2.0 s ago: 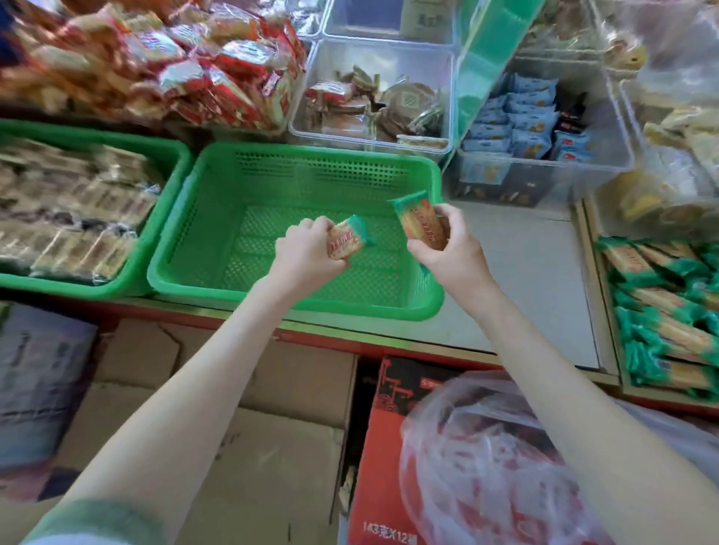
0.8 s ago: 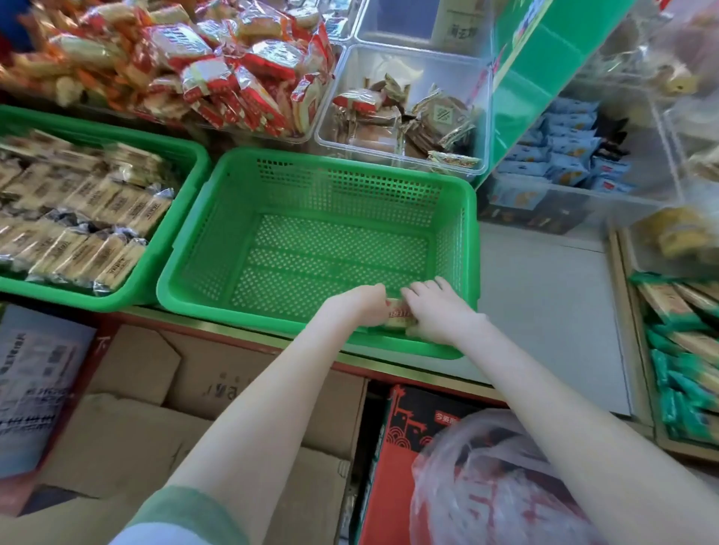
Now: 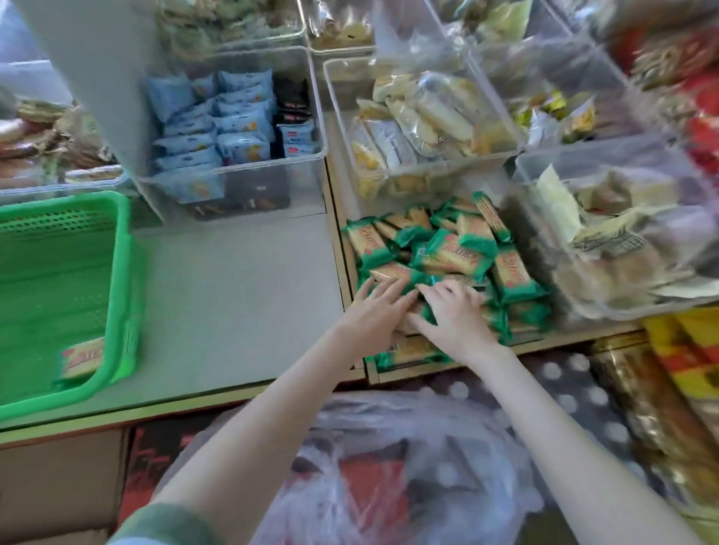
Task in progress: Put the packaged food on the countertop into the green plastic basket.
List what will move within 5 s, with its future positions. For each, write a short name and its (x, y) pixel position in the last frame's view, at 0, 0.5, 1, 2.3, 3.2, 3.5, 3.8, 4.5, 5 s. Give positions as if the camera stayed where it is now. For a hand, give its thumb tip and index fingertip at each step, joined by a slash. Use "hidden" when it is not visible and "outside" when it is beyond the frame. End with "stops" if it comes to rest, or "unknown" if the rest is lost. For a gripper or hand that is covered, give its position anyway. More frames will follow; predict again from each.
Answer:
green-edged cracker packet: (393, 301) (361, 296) (280, 304) (53, 347) (75, 368) stops
green-edged cracker packet: hidden hidden hidden hidden hidden (415, 340) (397, 339) (288, 343) outside
green-edged cracker packet: hidden hidden hidden hidden hidden hidden hidden (378, 330) (18, 347)
left hand: (405, 333)/(417, 285) (361, 315)/(355, 277) (287, 326)/(273, 288) (73, 372)/(68, 325) (382, 365)/(381, 311) (397, 366)/(396, 310) (406, 359)/(394, 303) (293, 366)/(262, 313) outside
right hand: (407, 309)/(418, 278) (396, 274)/(409, 248) (379, 292)/(400, 261) (116, 334)/(109, 311) (377, 345)/(386, 302) (429, 342)/(405, 305) (396, 355)/(397, 307) (370, 343)/(376, 303) (58, 351)/(67, 315)

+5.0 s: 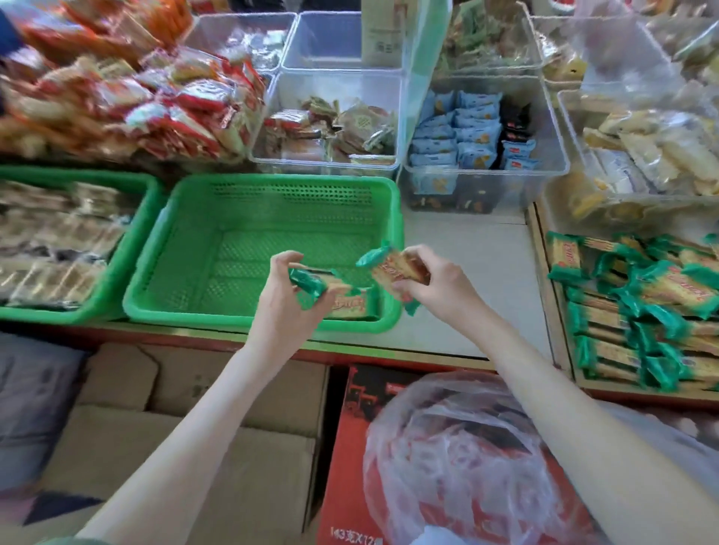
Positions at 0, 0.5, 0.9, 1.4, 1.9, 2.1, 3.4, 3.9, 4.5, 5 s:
green-edged cracker packet: (318, 285) (298, 295) (298, 277) (313, 276) (294, 311) (295, 309) (288, 304) stops
green-edged cracker packet: (395, 273) (341, 301) (328, 297) (328, 297) (335, 301) (338, 303) (344, 305) stops
bunch of green-edged cracker packets: hidden hidden hidden hidden hidden hidden (602, 319) (602, 319) (613, 327) (624, 338)
green-edged cracker packet: (681, 288) (681, 288) (681, 288) (681, 288) (681, 288) (681, 288) (681, 288) (681, 288) (675, 296) (684, 316)
left hand: (335, 292)/(302, 260) (289, 261)/(273, 281) (289, 246)/(292, 270) (308, 291)/(317, 245) (286, 322)/(294, 289) (289, 308)/(300, 285) (397, 273)/(397, 256) (622, 369)/(621, 312) (612, 376)/(599, 308) (594, 343)/(603, 316)
right hand: (394, 284)/(397, 260) (347, 298)/(341, 284) (307, 284)/(318, 236) (318, 262)/(309, 256) (319, 305)/(327, 283) (329, 320)/(327, 279) (431, 281)/(426, 249) (672, 322)/(706, 294) (681, 311)/(707, 286) (686, 335)/(715, 310)

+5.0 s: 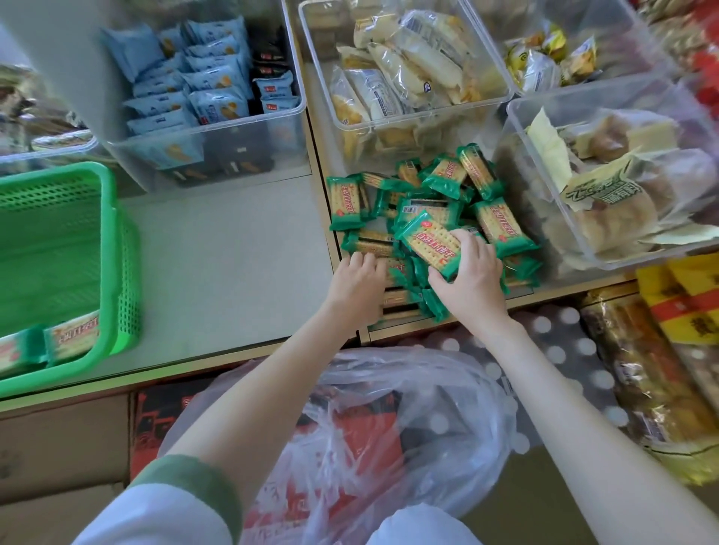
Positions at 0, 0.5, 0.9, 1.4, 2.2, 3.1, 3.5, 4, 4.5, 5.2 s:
bunch of green-edged cracker packets: (389, 281) (274, 291) outside outside outside outside stops
green-edged cracker packet: (434, 244) (330, 241) outside outside outside stops
green-edged cracker packet: hidden (456, 245) (456, 245) (456, 245) (456, 245) (456, 245) (456, 245) (456, 244) (384, 251) outside
green-edged cracker packet: (502, 225) (502, 225) (502, 225) (502, 225) (502, 225) (502, 225) (502, 225) (502, 216) (448, 236) outside
left hand: (372, 292)/(376, 261) (247, 309)/(250, 280) outside outside outside (271, 289)/(268, 257) (443, 273)/(436, 236) (458, 258)/(446, 227) (385, 270)/(374, 233) outside
right hand: (431, 266)/(454, 231) (326, 275)/(347, 232) (12, 325)/(15, 280) outside outside (328, 258)/(330, 222) (455, 263)/(455, 209) (501, 230)/(510, 202) (446, 262)/(446, 214) outside

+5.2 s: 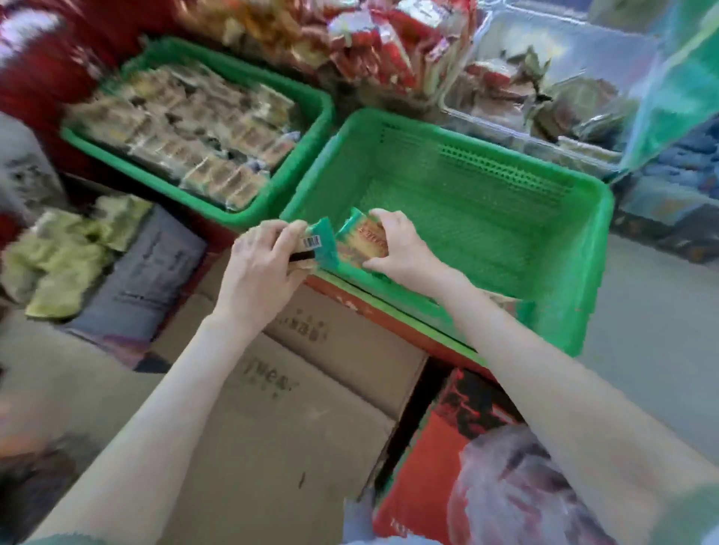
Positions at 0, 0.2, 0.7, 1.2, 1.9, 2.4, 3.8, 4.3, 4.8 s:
green-edged cracker packet: (308, 246) (284, 234) (394, 205) (449, 256) (534, 282) hidden hidden hidden hidden
green-edged cracker packet: (364, 238) (343, 237) (459, 235) (494, 278) (572, 302) hidden hidden hidden hidden
green-edged cracker packet: outside outside outside outside outside outside (447, 257) (462, 262) (462, 262)
green-edged cracker packet: hidden hidden hidden hidden outside outside (491, 278) (548, 296) hidden
left hand: (302, 272)/(294, 228) (283, 257)/(273, 217) (386, 230)/(391, 192) (452, 263)/(452, 246) outside outside (454, 256)/(451, 241) (702, 357)/(707, 320) outside
right hand: (366, 263)/(372, 215) (342, 256)/(346, 215) (459, 254)/(459, 225) (521, 283)/(503, 251) outside outside (491, 290)/(490, 256) outside outside

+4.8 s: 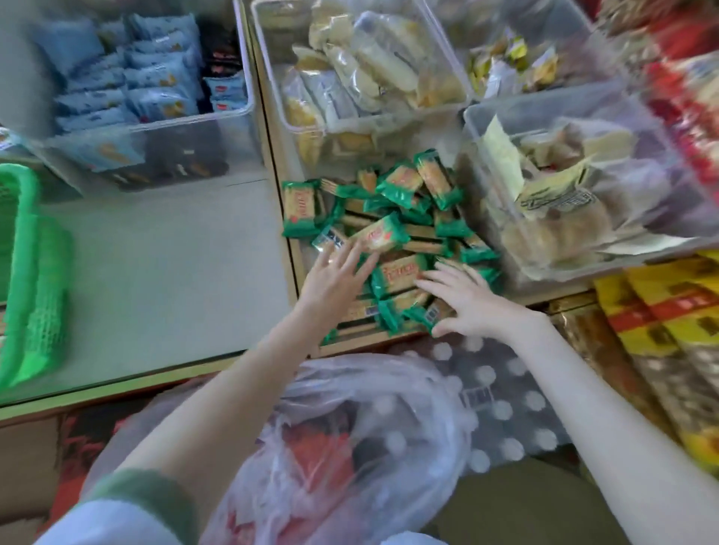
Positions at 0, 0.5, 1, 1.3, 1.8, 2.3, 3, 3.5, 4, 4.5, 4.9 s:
green-edged cracker packet: (333, 243) (333, 256) outside outside outside stops
green-edged cracker packet: (440, 310) (420, 294) (59, 305) outside outside stops
bunch of green-edged cracker packets: (356, 312) (356, 312) (356, 312) (356, 312) (356, 312) (355, 305) (346, 297) (333, 279) (61, 310) outside outside
bunch of green-edged cracker packets: hidden hidden (409, 285) (409, 285) (409, 285) (397, 276) (399, 274) (392, 274) (179, 262) outside outside
left hand: (348, 281)/(379, 241) (328, 281)/(335, 240) outside outside outside (354, 313)/(351, 273) (342, 326)/(344, 286) (329, 290)/(324, 265) (38, 358)/(1, 310) outside outside
right hand: (428, 329)/(413, 274) (433, 307)/(422, 267) (56, 340)/(55, 279) outside outside (386, 295)/(391, 253) (415, 288)/(401, 250) (420, 293)/(403, 257) (182, 297)/(178, 236) outside outside

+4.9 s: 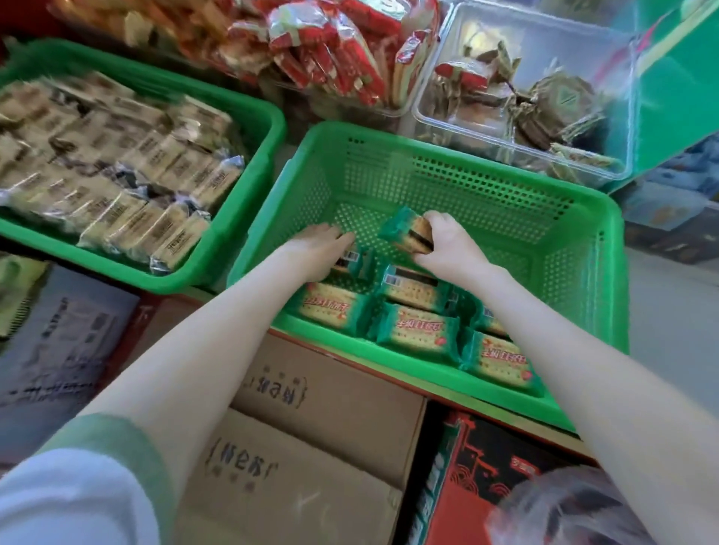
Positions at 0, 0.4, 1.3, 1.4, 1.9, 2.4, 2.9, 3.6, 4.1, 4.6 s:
bunch of green-edged cracker packets: (347, 260) (332, 273) (332, 273) (332, 273) hidden hidden hidden hidden hidden hidden
bunch of green-edged cracker packets: (411, 233) (360, 219) (334, 252) stops
bunch of green-edged cracker packets: outside outside outside outside outside outside outside outside (469, 223) (438, 255)
bunch of green-edged cracker packets: hidden hidden outside outside outside outside outside outside (576, 231) (498, 268)
left hand: (321, 260)/(347, 235) (306, 218)/(316, 191) (641, 364)/(629, 326) outside outside outside outside outside (436, 265)/(433, 209) (438, 268)/(438, 230)
right hand: (411, 256)/(418, 220) (360, 244)/(366, 209) (659, 367)/(648, 321) outside outside outside outside outside (568, 271)/(588, 187) (493, 284)/(490, 242)

